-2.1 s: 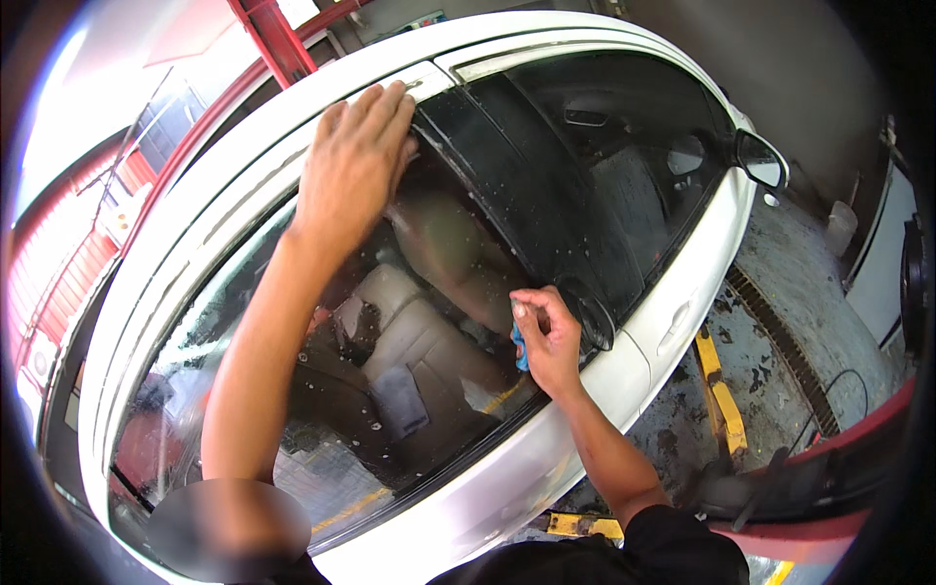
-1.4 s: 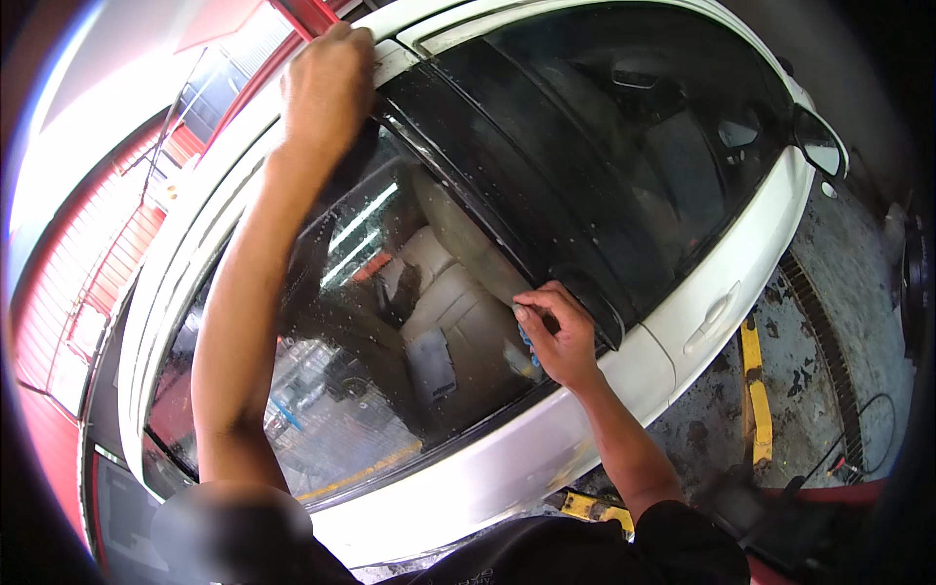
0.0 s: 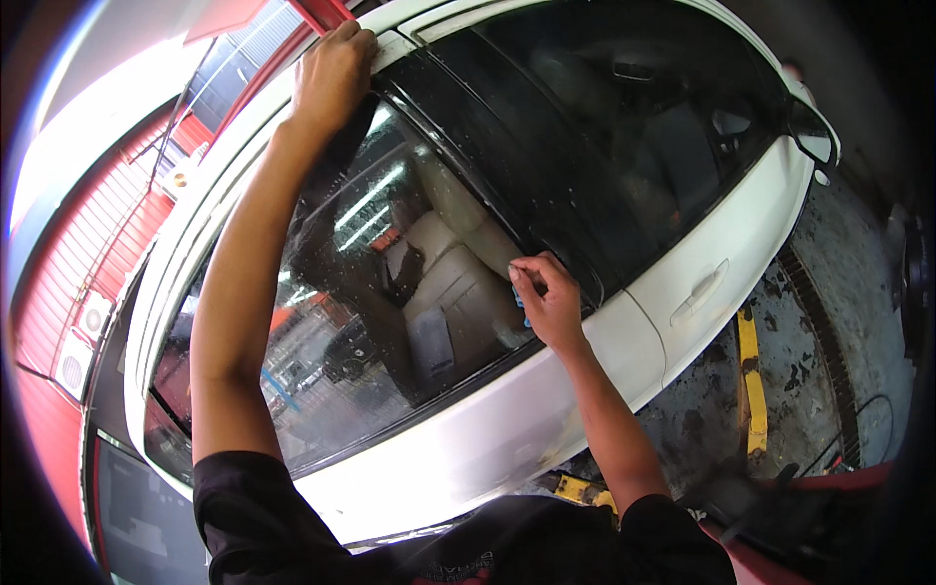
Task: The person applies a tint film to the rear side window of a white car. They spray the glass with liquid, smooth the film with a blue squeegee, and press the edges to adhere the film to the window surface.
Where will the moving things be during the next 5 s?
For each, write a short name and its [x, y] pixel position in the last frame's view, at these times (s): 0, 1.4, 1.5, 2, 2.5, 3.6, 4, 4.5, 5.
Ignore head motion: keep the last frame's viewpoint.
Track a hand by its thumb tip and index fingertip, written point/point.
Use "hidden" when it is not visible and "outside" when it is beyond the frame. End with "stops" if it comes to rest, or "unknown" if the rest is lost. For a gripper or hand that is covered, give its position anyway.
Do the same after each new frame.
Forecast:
small blue squeegee: [521, 304] [526, 312] [527, 314] [524, 307] [525, 309] [526, 309] [532, 306] [528, 332] [501, 329]
left hand: [374, 49]/[370, 48] [363, 51]/[363, 47] [369, 61]/[366, 58] [368, 61]/[364, 50] [344, 66]/[343, 56] [358, 69]/[362, 60] [364, 56]/[371, 48] [367, 71]/[363, 67] [381, 63]/[373, 52]
right hand: [514, 273]/[516, 269] [518, 281]/[520, 276] [518, 281]/[519, 276] [518, 280]/[521, 276] [521, 282]/[524, 275] [519, 284]/[522, 277] [527, 278]/[531, 274] [521, 299]/[523, 297] [496, 299]/[496, 298]

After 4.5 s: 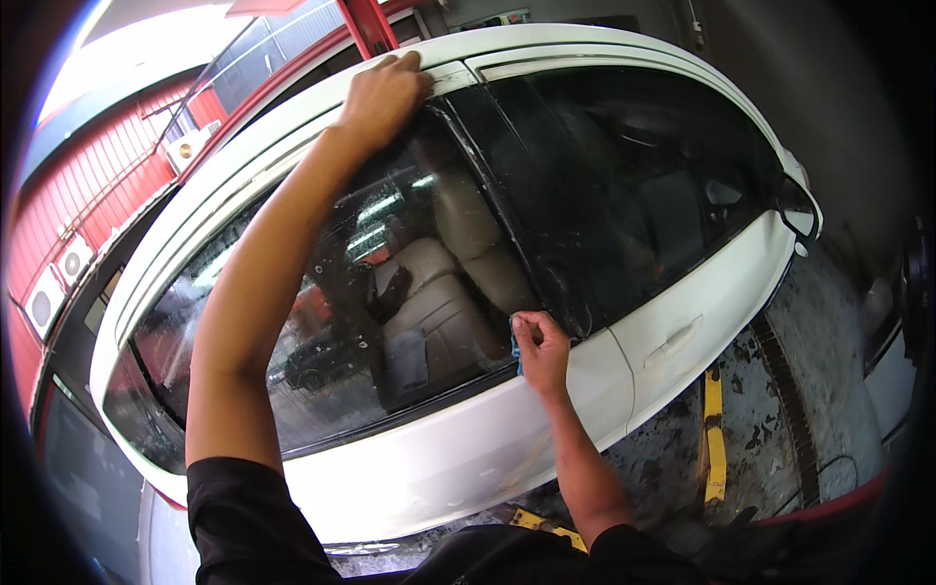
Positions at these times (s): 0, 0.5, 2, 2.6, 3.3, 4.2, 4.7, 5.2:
small blue squeegee: [516, 352] [492, 347] [485, 341] [369, 306] [327, 433] [341, 441] stops
left hand: [424, 90]/[421, 85] [437, 86]/[433, 74] [393, 74]/[395, 67] [368, 323]/[402, 314] [312, 435]/[327, 426] [330, 442]/[342, 433] [323, 443]/[339, 437] [322, 447]/[340, 443]
right hand: [515, 321]/[516, 321] [492, 319]/[491, 319] [486, 324]/[489, 322] [368, 305]/[367, 291] [427, 88]/[434, 84] [446, 76]/[453, 71] [454, 72]/[457, 71] [445, 70]/[455, 68]

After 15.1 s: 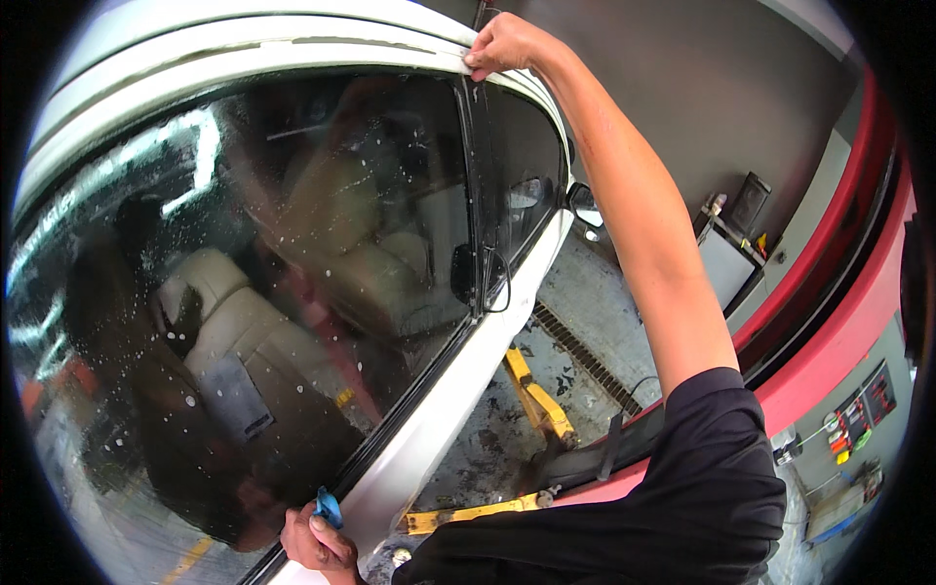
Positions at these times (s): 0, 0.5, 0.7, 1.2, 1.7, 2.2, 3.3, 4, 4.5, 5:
small blue squeegee: [329, 509] [327, 508] [328, 508] [422, 339] [506, 281] [507, 283] [503, 286] stops
left hand: [311, 516]/[312, 504] [309, 513]/[310, 501] [310, 513]/[311, 502] [408, 341]/[402, 330] [402, 45]/outside [428, 60]/[411, 10] [422, 51]/outside [432, 56]/[434, 9] [427, 51]/[433, 8] [440, 58]/[437, 10]
right hand: [463, 61]/[472, 65] [465, 62]/[473, 63] [460, 64]/[468, 67] [490, 287]/[449, 263] [513, 264]/[501, 259] stops

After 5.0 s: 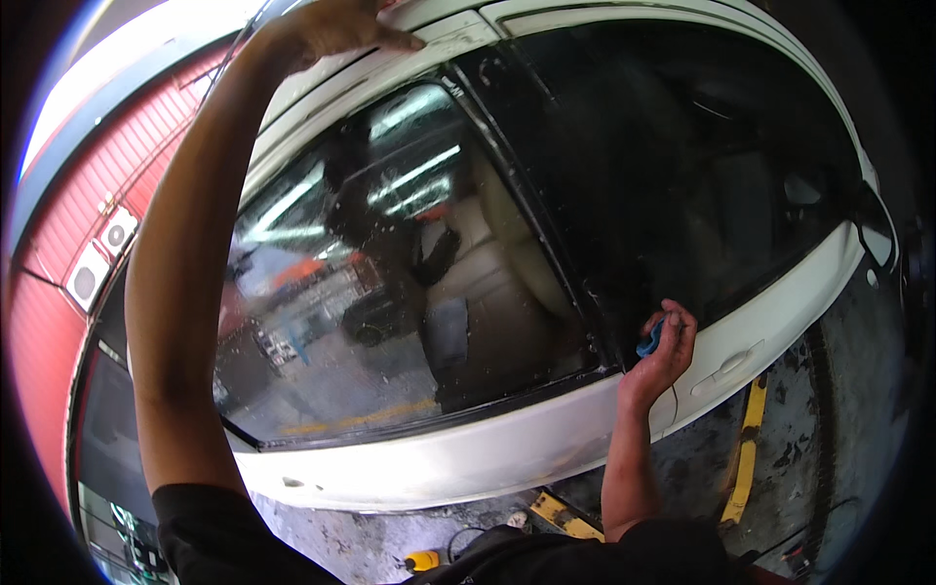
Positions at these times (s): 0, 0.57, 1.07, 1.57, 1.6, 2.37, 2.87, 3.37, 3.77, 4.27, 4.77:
small blue squeegee: [649, 339] [651, 340] [649, 340] [645, 338] [647, 337] [648, 340] [650, 334] [651, 333] [656, 334] [660, 335] [579, 334]
left hand: [429, 48]/outside [450, 39]/outside [450, 41]/outside [428, 50]/outside [432, 49]/outside [418, 51]/outside [431, 43]/outside [371, 88]/[354, 22] [359, 83]/[336, 37] [354, 73]/[334, 31] [439, 270]/[470, 234]
right hand: [673, 313]/[664, 303] [673, 312]/[663, 303] [672, 314]/[663, 304] [668, 310]/[657, 301] [669, 310]/[658, 301] [671, 311]/[658, 302] [673, 307]/[659, 299] [672, 305]/[661, 296] [676, 307]/[663, 298] [682, 309]/[670, 299] [591, 300]/[578, 276]

